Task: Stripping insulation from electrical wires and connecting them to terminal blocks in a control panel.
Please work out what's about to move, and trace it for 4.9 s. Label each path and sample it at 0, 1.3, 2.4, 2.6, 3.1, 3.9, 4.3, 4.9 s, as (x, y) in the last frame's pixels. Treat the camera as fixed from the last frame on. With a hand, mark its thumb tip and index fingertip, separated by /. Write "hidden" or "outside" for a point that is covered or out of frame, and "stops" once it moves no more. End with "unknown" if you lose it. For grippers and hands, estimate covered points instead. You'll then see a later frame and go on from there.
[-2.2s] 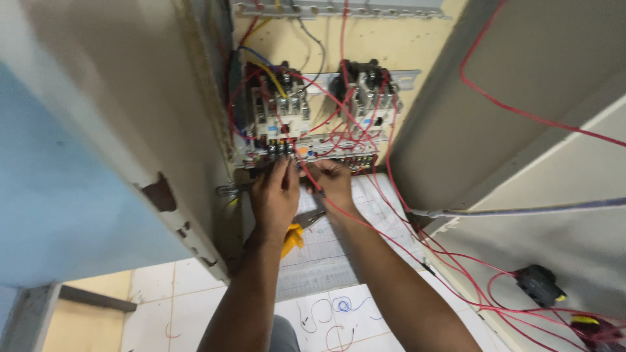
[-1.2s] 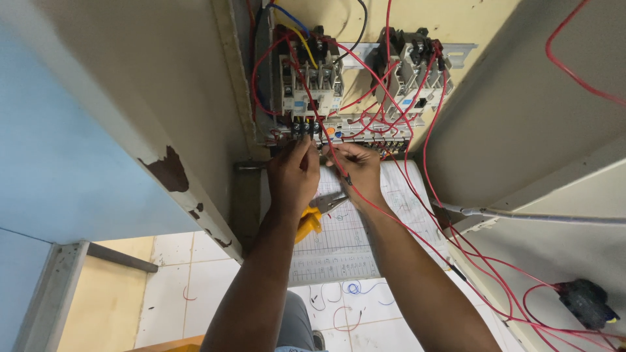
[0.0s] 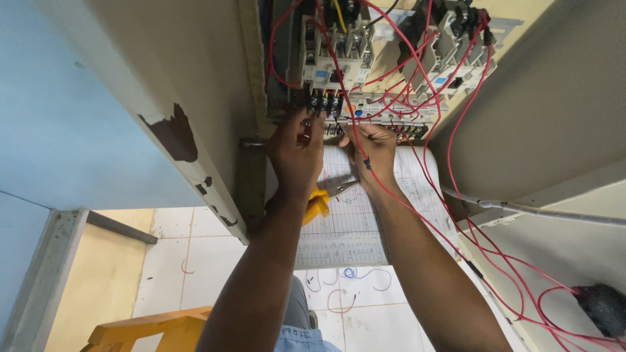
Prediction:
left hand: (319, 116)/(316, 109) (302, 109)/(305, 100) (313, 128)/(305, 104) (341, 203)/(333, 176) (338, 223)/(321, 191) (296, 146)/(296, 157) (283, 143)/(284, 153) (284, 148)/(284, 154)
right hand: (344, 123)/(343, 123) (346, 124)/(343, 125) (346, 124)/(343, 131) (346, 125)/(343, 140) (348, 126)/(345, 149) (348, 127)/(348, 151) (351, 128)/(348, 133) (351, 124)/(347, 143)

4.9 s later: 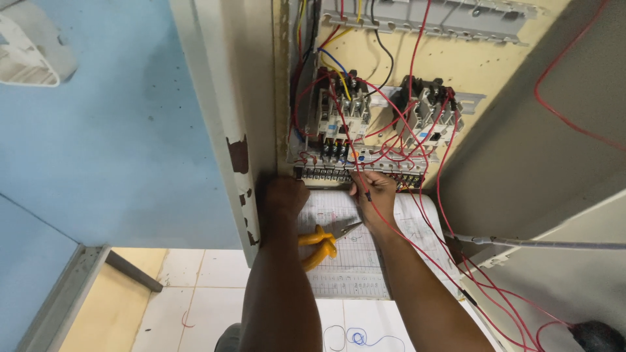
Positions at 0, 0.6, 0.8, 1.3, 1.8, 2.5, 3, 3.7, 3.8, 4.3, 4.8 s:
clear-handled screwdriver: hidden hidden hidden (322, 223) (319, 208) (326, 210) (325, 203) (326, 196) (327, 194) (331, 196) (334, 193)
left hand: (295, 193)/(294, 197) (298, 179)/(298, 191) (304, 175)/(299, 184) (334, 249)/(327, 255) (338, 240)/(328, 244) (341, 239)/(330, 242) (354, 221)/(328, 204) (340, 227)/(329, 203) (337, 228)/(328, 203) (344, 214)/(331, 196) (338, 223)/(333, 205)

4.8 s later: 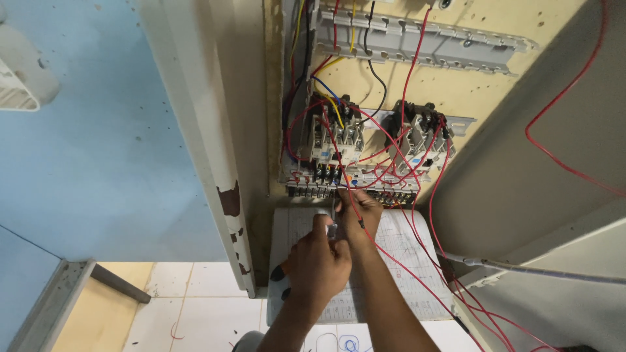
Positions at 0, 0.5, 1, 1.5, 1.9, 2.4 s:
left hand: (334, 246)/(329, 226) (336, 244)/(328, 223) (329, 240)/(326, 222) (331, 241)/(326, 225) (330, 232)/(323, 229) (323, 237)/(316, 236)

